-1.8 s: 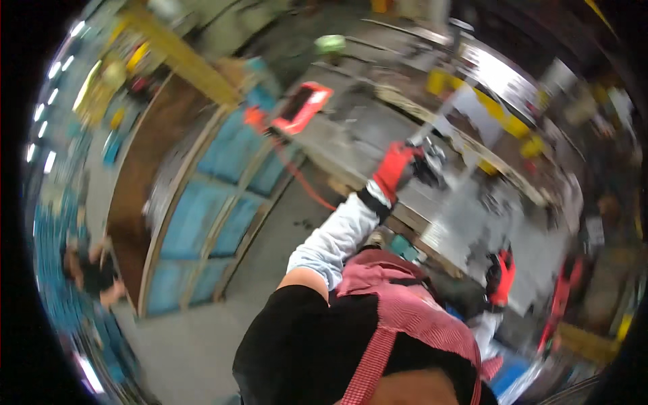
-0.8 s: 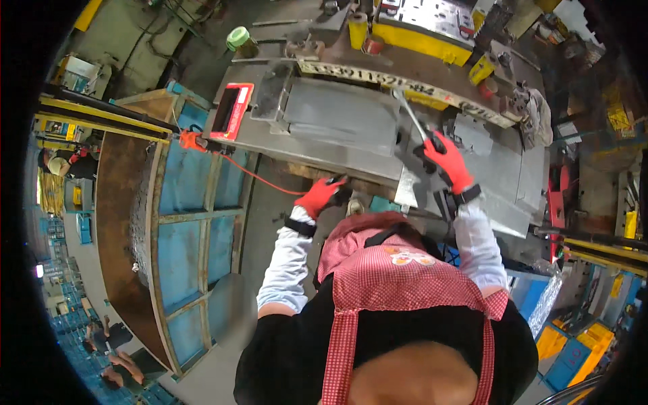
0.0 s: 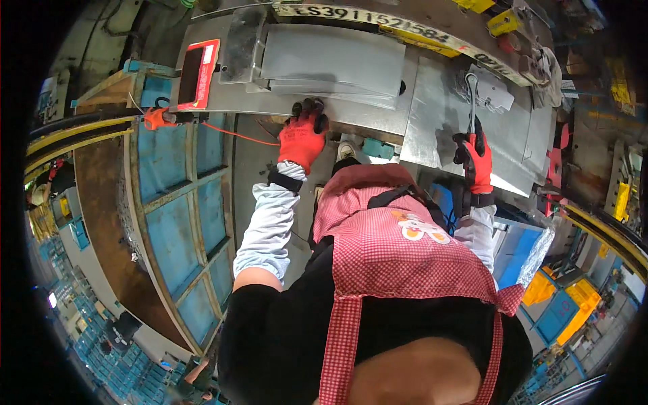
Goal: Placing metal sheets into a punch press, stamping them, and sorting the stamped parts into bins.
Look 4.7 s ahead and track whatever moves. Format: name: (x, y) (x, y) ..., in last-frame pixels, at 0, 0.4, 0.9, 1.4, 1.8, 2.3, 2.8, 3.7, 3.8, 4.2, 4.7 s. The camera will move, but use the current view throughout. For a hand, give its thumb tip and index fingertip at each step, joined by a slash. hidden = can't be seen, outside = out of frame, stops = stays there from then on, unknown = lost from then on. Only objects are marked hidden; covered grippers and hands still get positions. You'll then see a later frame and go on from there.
red-handled metal tongs: (473, 119) (471, 116) (471, 119) (513, 132) (498, 126) (517, 134) (515, 145) stops
stack of stamped metal parts: (490, 94) (490, 94) (490, 94) (490, 94) (490, 94) (490, 94) (476, 91) (470, 96) stops
left hand: (323, 123)/(318, 106) (323, 122)/(320, 106) (320, 127)/(317, 110) (313, 126)/(306, 110) (336, 137)/(328, 115) (424, 137)/(417, 113) (461, 74)/(464, 64) (454, 78)/(441, 63) stops
right hand: (464, 140)/(473, 120) (465, 139)/(470, 120) (464, 142)/(471, 123) (499, 152)/(490, 146) (489, 142)/(486, 138) (506, 140)/(523, 131) (492, 88)/(488, 84) (482, 95)/(487, 85) (487, 102)/(495, 92) (485, 84)/(483, 84) (481, 83)/(486, 83)

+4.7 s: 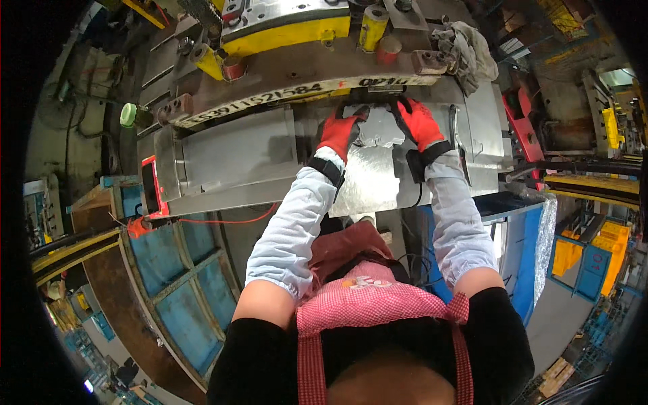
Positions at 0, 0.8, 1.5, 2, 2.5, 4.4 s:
stack of stamped metal parts: (379, 127) (374, 137) (340, 195) (318, 213) (319, 217) (431, 350)
left hand: (361, 115)/(347, 101) (363, 117)/(354, 107) (325, 184)/(293, 184) (295, 198)/(311, 189) (295, 213)/(306, 195) (423, 329)/(434, 326)
right hand: (395, 102)/(405, 98) (388, 119)/(388, 114) (346, 172)/(348, 159) (322, 188)/(327, 168) (326, 203)/(329, 174) (428, 338)/(432, 329)

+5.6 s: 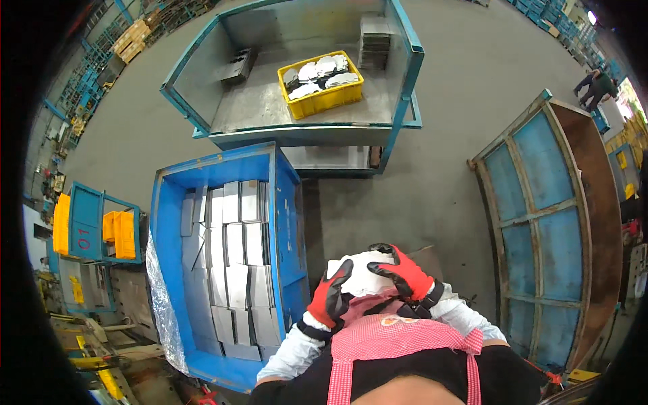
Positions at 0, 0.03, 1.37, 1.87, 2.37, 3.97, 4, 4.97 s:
stack of stamped metal parts: (362, 274) (364, 274) (427, 254) (400, 260) (398, 266) (413, 266) (416, 266) (444, 248)
left hand: (354, 292)/(350, 264) (355, 290)/(354, 263) (427, 231)/(439, 245) (393, 241)/(406, 245) (389, 257)/(397, 248) (406, 259)/(410, 256) (409, 255)/(414, 254) (448, 229)/(453, 239)
right hand: (375, 269)/(374, 249) (379, 269)/(378, 249) (436, 251)/(436, 238) (417, 259)/(417, 245) (414, 263)/(414, 248) (426, 269)/(426, 255) (427, 267)/(426, 254) (449, 248)/(442, 239)

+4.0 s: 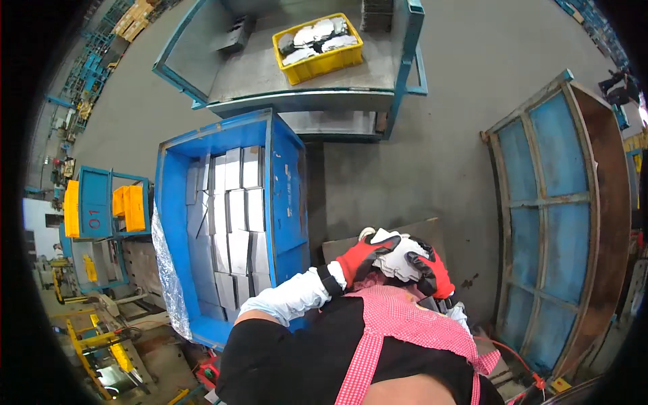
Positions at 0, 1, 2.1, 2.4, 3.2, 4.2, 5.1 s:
stack of stamped metal parts: (398, 256) (434, 236) (447, 184) (397, 136) (418, 105) (323, 83) (321, 66)
left hand: (391, 245)/(399, 242) (438, 219)/(444, 229) (449, 162)/(454, 175) (393, 129)/(395, 129) (410, 101)/(409, 99) (314, 83)/(318, 81) (312, 68)/(315, 62)
right hand: (410, 260)/(412, 244) (440, 236)/(436, 224) (454, 184)/(450, 177) (406, 133)/(404, 131) (424, 99)/(416, 97) (328, 76)/(329, 73) (326, 63)/(330, 59)

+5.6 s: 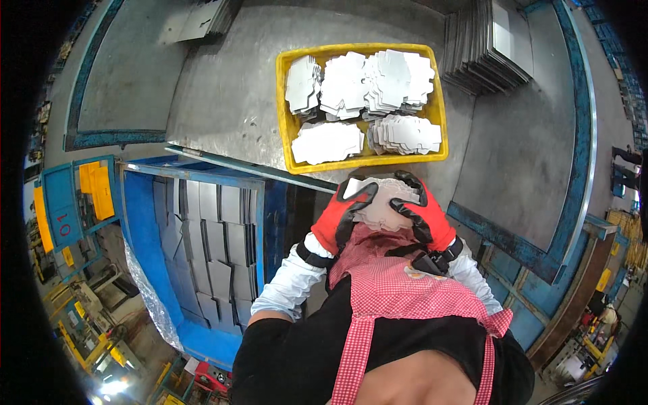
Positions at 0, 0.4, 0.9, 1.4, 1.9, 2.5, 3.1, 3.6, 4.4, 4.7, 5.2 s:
stack of stamped metal parts: (383, 204) (383, 217) (391, 228) (383, 238) (348, 164) (342, 136) (349, 155) (347, 155) (348, 77) stops
left hand: (365, 213)/(374, 192) (364, 221)/(375, 203) (375, 230)/(386, 210) (379, 258)/(375, 226) (332, 169)/(342, 145) (320, 131)/(342, 112) (329, 158)/(343, 131) (327, 158)/(345, 132) (344, 53)/(363, 57) (355, 52)/(368, 54) (364, 59)/(351, 63)
right hand: (395, 206)/(402, 177) (396, 217)/(401, 191) (403, 227)/(407, 202) (397, 237)/(396, 207) (364, 171)/(376, 137) (374, 152)/(373, 123) (365, 161)/(378, 135) (362, 164)/(379, 136) (357, 121)/(355, 92) (351, 109)/(357, 83) (349, 113)/(356, 84)

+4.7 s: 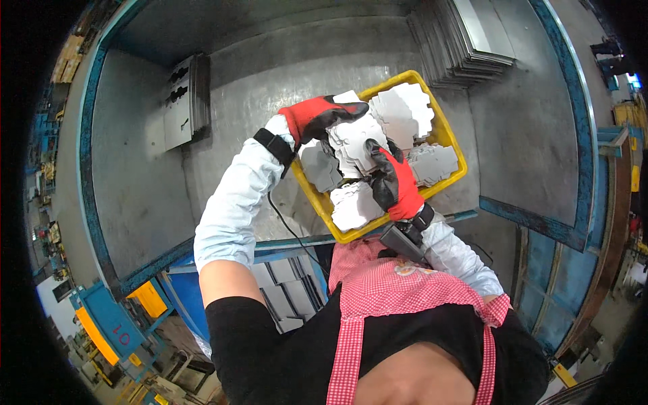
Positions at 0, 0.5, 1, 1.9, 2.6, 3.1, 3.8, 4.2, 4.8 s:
stack of stamped metal parts: (356, 140) (358, 142) (350, 135) (330, 144) (336, 142) (345, 144) (349, 143) (354, 142) (356, 144)
single stamped metal part: hidden hidden hidden (359, 133) (360, 130) (375, 132) (380, 128) (391, 136) hidden
left hand: (355, 116)/(364, 108) (364, 117)/(350, 119) (293, 35)/(296, 29) (324, 115)/(313, 82) (328, 114)/(316, 90) (338, 124)/(320, 103) (343, 122)/(319, 98) (344, 118)/(327, 100) (337, 117)/(326, 100)
right hand: (372, 169)/(368, 144) (370, 172)/(368, 145) (371, 166)/(371, 143) (367, 163)/(361, 151) (367, 168)/(360, 151) (375, 165)/(369, 149) (383, 154)/(391, 136) (408, 144)/(405, 134) (376, 154)/(385, 116)

